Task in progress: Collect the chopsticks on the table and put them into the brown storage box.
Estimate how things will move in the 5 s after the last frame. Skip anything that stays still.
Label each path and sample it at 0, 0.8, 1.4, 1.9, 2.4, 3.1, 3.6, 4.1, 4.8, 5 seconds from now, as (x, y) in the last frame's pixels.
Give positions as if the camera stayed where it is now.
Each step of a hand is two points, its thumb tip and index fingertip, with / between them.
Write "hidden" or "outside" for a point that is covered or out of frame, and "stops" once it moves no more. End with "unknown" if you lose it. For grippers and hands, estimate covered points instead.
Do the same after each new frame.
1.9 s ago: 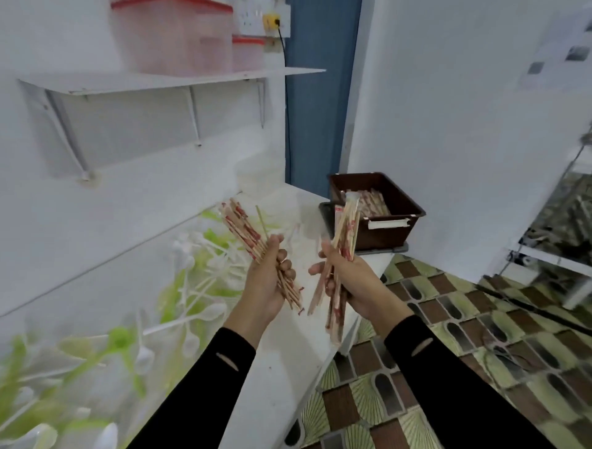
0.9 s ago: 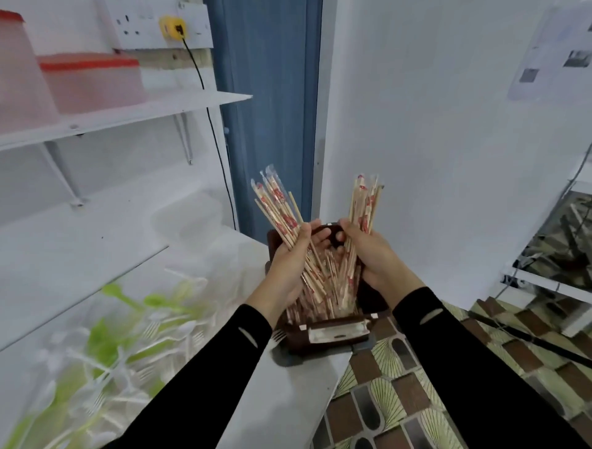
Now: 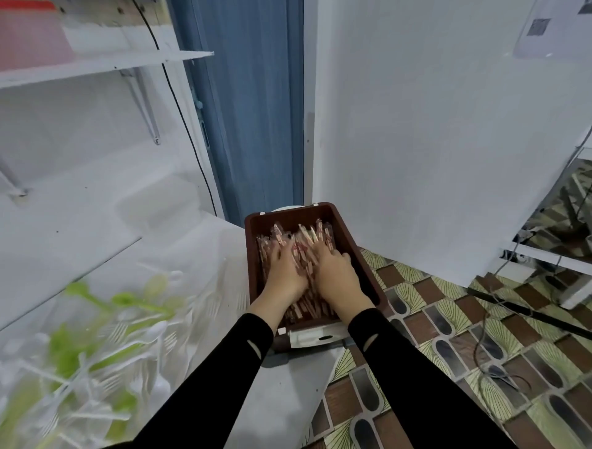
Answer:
left hand: (306, 267)/(288, 234) (283, 236)/(294, 243) (308, 259)/(304, 252) (291, 261)/(291, 242) (302, 283)/(288, 244) (299, 278)/(296, 246) (296, 273)/(289, 248) (246, 240)/(259, 227) outside outside
right hand: (320, 263)/(317, 244) (318, 240)/(315, 244) (319, 268)/(315, 258) (324, 260)/(320, 253) (321, 261)/(318, 257) (321, 261)/(315, 254) (316, 265)/(319, 272) (279, 242)/(269, 242) outside outside

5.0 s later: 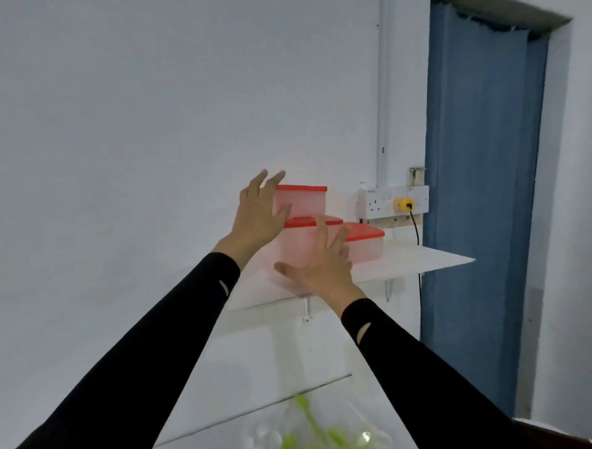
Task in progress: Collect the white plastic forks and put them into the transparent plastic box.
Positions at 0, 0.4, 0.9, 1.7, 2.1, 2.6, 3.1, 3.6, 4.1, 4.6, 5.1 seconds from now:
small container with red lid: (298, 201) (287, 196) (220, 230) outside outside outside stops
large transparent plastic box: (303, 248) (295, 248) (315, 344) outside outside outside outside outside outside outside outside
large red lid: (310, 221) (304, 220) (296, 299) outside outside outside outside outside outside stops
left hand: (287, 206)/(281, 176) (297, 202)/(271, 181) (322, 284)/(235, 259) unknown
right hand: (274, 263)/(319, 214) (275, 265)/(320, 213) (318, 438)/(351, 299) outside outside outside outside/(372, 419) outside outside outside outside

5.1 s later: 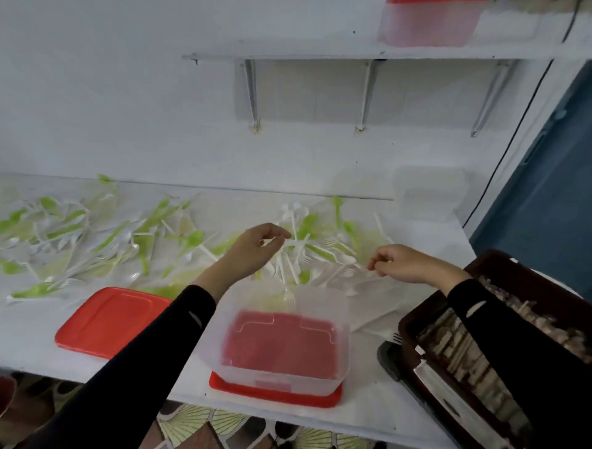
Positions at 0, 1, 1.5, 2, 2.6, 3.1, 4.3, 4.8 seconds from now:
bunch of white plastic spoons: hidden (344, 208) (309, 219) (325, 269) (325, 265) (328, 259) (269, 236) (266, 262)
few white plastic spoons: hidden (394, 235) (390, 233) (385, 191) (356, 235) (365, 235) (333, 217) (303, 256)
left hand: (280, 239)/(290, 239) (338, 208)/(347, 205) (304, 220)/(311, 216) (328, 287)/(327, 275) (327, 276)/(330, 269) (337, 268)/(336, 261) (280, 246)/(270, 245) (268, 267)/(273, 258)
right hand: (375, 265)/(369, 270) (392, 237)/(394, 238) (394, 234)/(399, 238) (384, 196)/(381, 187) (356, 234)/(353, 232) (364, 234)/(363, 233) (324, 220)/(331, 212) (307, 253)/(300, 248)

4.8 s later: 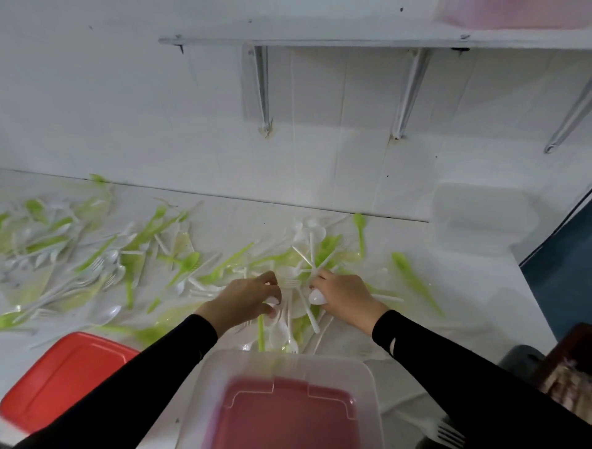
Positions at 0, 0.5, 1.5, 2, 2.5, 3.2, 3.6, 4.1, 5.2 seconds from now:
bunch of white plastic spoons: (271, 301) (255, 243) (271, 300) (275, 203) (298, 230) (305, 249) (306, 265) (307, 270) (316, 278)
few white plastic spoons: (317, 296) (338, 280) (318, 282) (354, 253) (354, 228) (338, 253) (332, 260) (343, 254) hidden
left hand: (273, 309)/(279, 296) (263, 241)/(257, 241) (271, 308)/(273, 297) (272, 205)/(280, 197) (300, 232)/(309, 221) (312, 221)/(315, 233) (332, 227)/(324, 240) (339, 241)/(325, 248) (329, 228)/(337, 240)
right hand: (323, 293)/(313, 285) (330, 283)/(330, 272) (334, 277)/(310, 265) (354, 253)/(355, 248) (349, 235)/(343, 235) (325, 243)/(321, 255) (317, 257)/(314, 246) (336, 260)/(328, 238) (315, 249)/(322, 252)

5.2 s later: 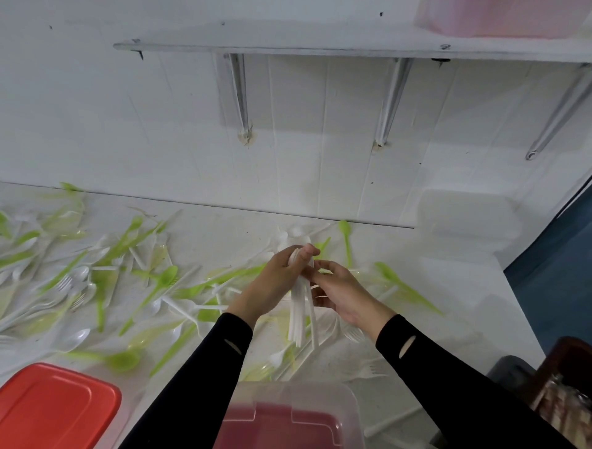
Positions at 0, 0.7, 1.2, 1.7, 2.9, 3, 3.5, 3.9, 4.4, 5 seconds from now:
bunch of white plastic spoons: (300, 294) (270, 225) (285, 243) (285, 213) (240, 231) (241, 235) (276, 243) (275, 244) (262, 224) (313, 280)
small handful of white plastic spoons: hidden hidden (301, 242) (314, 221) (299, 262) (304, 257) (316, 277) (323, 284) (338, 264) (348, 248)
left hand: (311, 243)/(321, 253) (282, 235)/(273, 227) (288, 255)/(284, 233) (290, 220)/(290, 207) (259, 205)/(252, 203) (265, 216)/(258, 216) (275, 248)/(279, 241) (277, 245)/(274, 240) (250, 189)/(243, 182) (311, 241)/(312, 225)
right hand: (298, 264)/(306, 265) (318, 238)/(309, 238) (303, 245)/(297, 227) (317, 223)/(312, 219) (300, 262)/(300, 257) (303, 259)/(303, 252) (318, 277)/(321, 273) (326, 285)/(327, 276) (337, 266)/(343, 269) (326, 252)/(331, 265)

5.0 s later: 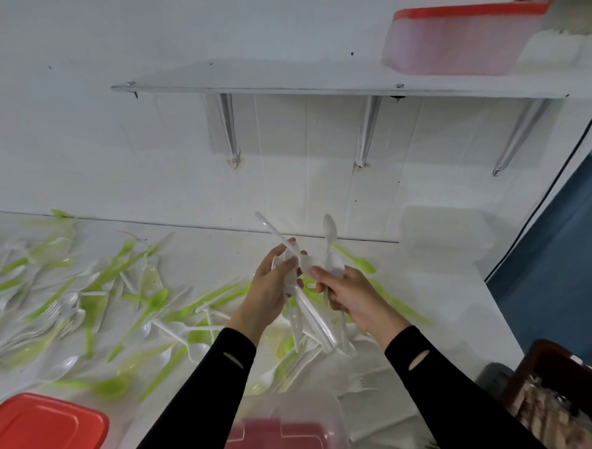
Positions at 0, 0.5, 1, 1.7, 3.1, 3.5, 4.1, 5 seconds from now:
bunch of white plastic spoons: (301, 296) (302, 304) (311, 322) (301, 318) (300, 305) (288, 297) (301, 318) (297, 298)
small handful of white plastic spoons: (332, 264) (365, 247) (333, 271) (359, 255) (345, 319) (352, 316) (336, 306) hidden
left hand: (298, 258)/(298, 243) (302, 259)/(306, 246) (324, 278)/(324, 264) (316, 285)/(318, 267) (289, 248)/(300, 256) (282, 259)/(279, 253) (320, 274)/(315, 278) (301, 260)/(292, 254)
right hand: (311, 268)/(317, 280) (350, 235)/(350, 245) (307, 275)/(317, 286) (350, 251)/(350, 254) (311, 276)/(318, 307) (309, 284)/(312, 298) (312, 280)/(323, 279) (288, 312)/(291, 274)

